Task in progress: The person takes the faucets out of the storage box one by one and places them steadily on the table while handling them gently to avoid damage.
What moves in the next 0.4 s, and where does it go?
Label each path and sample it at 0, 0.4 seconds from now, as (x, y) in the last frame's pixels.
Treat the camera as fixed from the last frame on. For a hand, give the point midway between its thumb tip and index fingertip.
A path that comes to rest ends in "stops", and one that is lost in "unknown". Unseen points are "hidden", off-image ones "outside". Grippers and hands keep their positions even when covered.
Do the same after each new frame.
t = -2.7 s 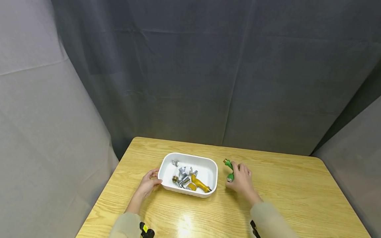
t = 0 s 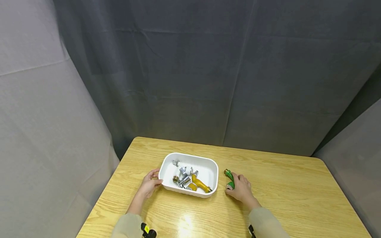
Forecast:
right hand: (233, 178) (228, 167)

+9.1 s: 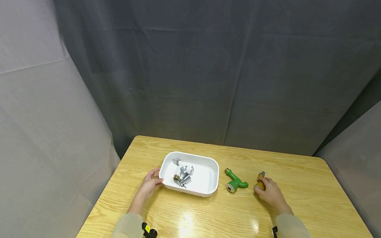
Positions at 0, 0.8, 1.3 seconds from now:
right hand: (260, 180) (260, 168) (241, 155)

